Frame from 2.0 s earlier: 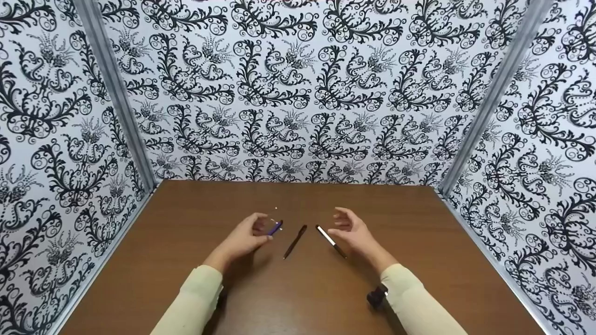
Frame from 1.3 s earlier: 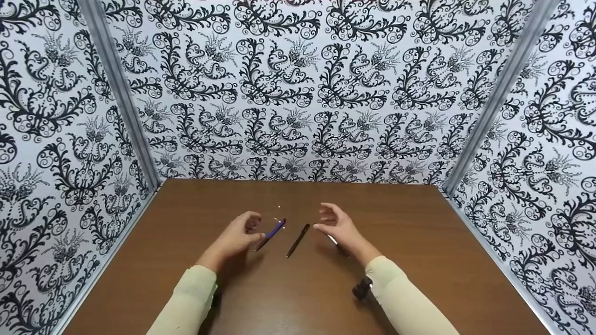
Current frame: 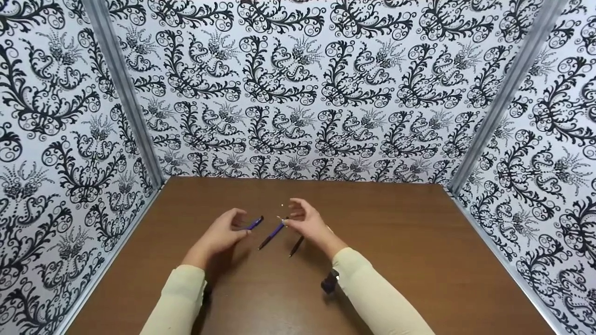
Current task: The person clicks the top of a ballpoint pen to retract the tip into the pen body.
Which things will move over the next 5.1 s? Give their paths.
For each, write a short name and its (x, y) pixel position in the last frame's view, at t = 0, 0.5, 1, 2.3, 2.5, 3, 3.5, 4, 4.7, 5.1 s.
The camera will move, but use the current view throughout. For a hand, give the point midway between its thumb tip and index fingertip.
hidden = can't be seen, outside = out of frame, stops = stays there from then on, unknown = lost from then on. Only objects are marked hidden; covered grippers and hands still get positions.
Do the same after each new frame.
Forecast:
blue ballpoint pen with black grip: (250, 228) (250, 228) (250, 228) (250, 228) (250, 228) (248, 229) (250, 228) (258, 221) (273, 216) (285, 217)
left hand: (250, 226) (246, 224) (244, 225) (247, 234) (247, 235) (248, 236) (248, 235) (257, 229) (272, 226) (284, 227)
right hand: (288, 214) (279, 211) (271, 212) (264, 218) (265, 218) (263, 218) (263, 217) (273, 208) (284, 203) (295, 201)

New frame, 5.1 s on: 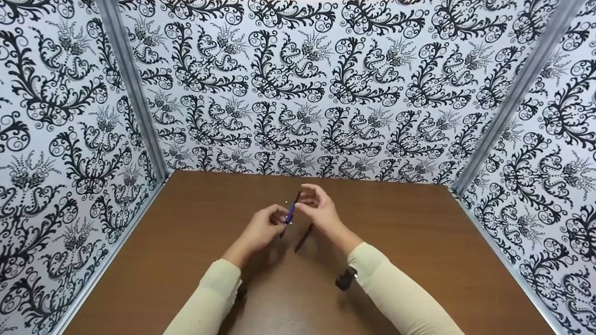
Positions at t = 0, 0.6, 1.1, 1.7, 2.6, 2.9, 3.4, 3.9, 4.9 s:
blue ballpoint pen with black grip: (291, 214) (303, 216) (309, 215) (313, 215) (314, 216) (315, 215) (316, 215) (316, 214) (305, 215)
left hand: (289, 223) (302, 225) (308, 226) (312, 226) (315, 226) (314, 226) (316, 225) (315, 226) (304, 225)
right hand: (300, 198) (310, 199) (315, 197) (315, 198) (316, 199) (316, 199) (317, 199) (317, 197) (310, 199)

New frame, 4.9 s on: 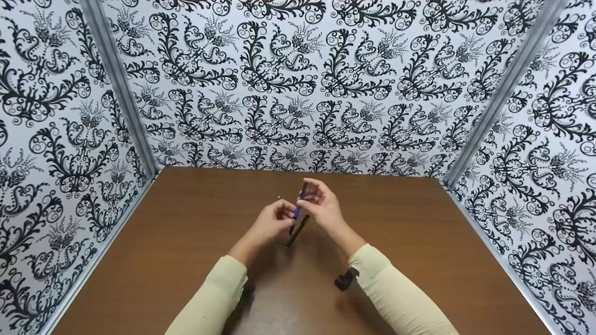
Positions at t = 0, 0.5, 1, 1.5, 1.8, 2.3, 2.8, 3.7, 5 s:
blue ballpoint pen with black grip: (297, 210) (286, 211) (271, 212) (254, 212) (244, 212) (236, 213) (235, 215) (232, 219) (231, 223)
left hand: (296, 220) (285, 220) (270, 219) (256, 218) (249, 218) (242, 217) (241, 219) (236, 224) (235, 227)
right hand: (302, 194) (293, 195) (280, 195) (269, 197) (262, 198) (256, 200) (255, 201) (252, 209) (251, 213)

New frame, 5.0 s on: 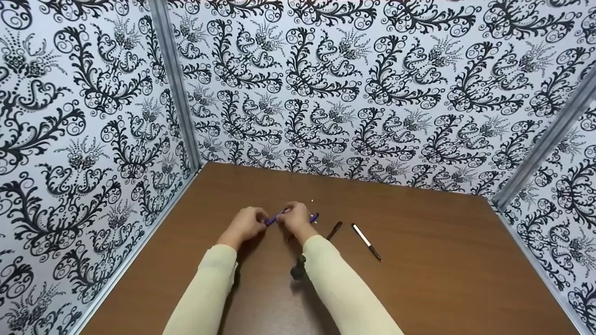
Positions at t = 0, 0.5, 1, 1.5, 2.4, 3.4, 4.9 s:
blue ballpoint pen with black grip: (313, 219) (313, 219) (313, 219) (313, 219) (313, 219) (313, 219) (307, 231)
left hand: (268, 226) (270, 223) (285, 223) (307, 228) (312, 231) (304, 233) (302, 233)
right hand: (284, 214) (287, 209) (302, 209) (329, 218) (335, 221) (326, 214) (325, 214)

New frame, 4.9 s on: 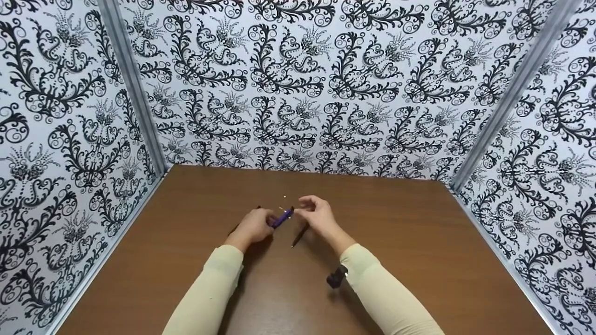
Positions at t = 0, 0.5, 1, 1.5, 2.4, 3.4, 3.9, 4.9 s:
blue ballpoint pen with black grip: (279, 221) (284, 217) (292, 211) (299, 208) (303, 203) stops
left hand: (277, 229) (282, 224) (288, 222) (298, 219) (305, 216) stops
right hand: (298, 209) (302, 206) (308, 201) (309, 193) (306, 188) stops

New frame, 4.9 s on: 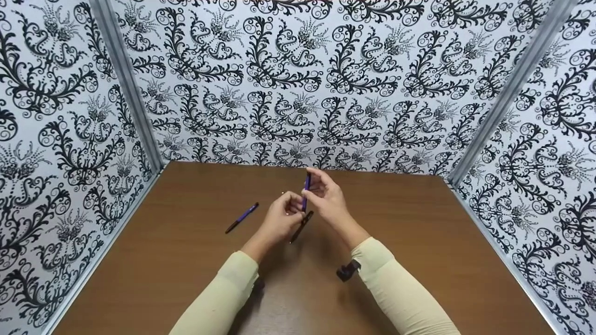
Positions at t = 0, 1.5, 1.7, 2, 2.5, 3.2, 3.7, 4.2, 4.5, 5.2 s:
blue ballpoint pen with black grip: (304, 199) (301, 202) (300, 203) (296, 204) (288, 208) (279, 213) (274, 216) (273, 219) stops
left hand: (305, 212) (298, 214) (297, 215) (293, 216) (284, 219) (277, 222) (273, 225) (270, 228) stops
right hand: (306, 183) (308, 187) (309, 189) (310, 194) (305, 203) (297, 205) (293, 208) stops

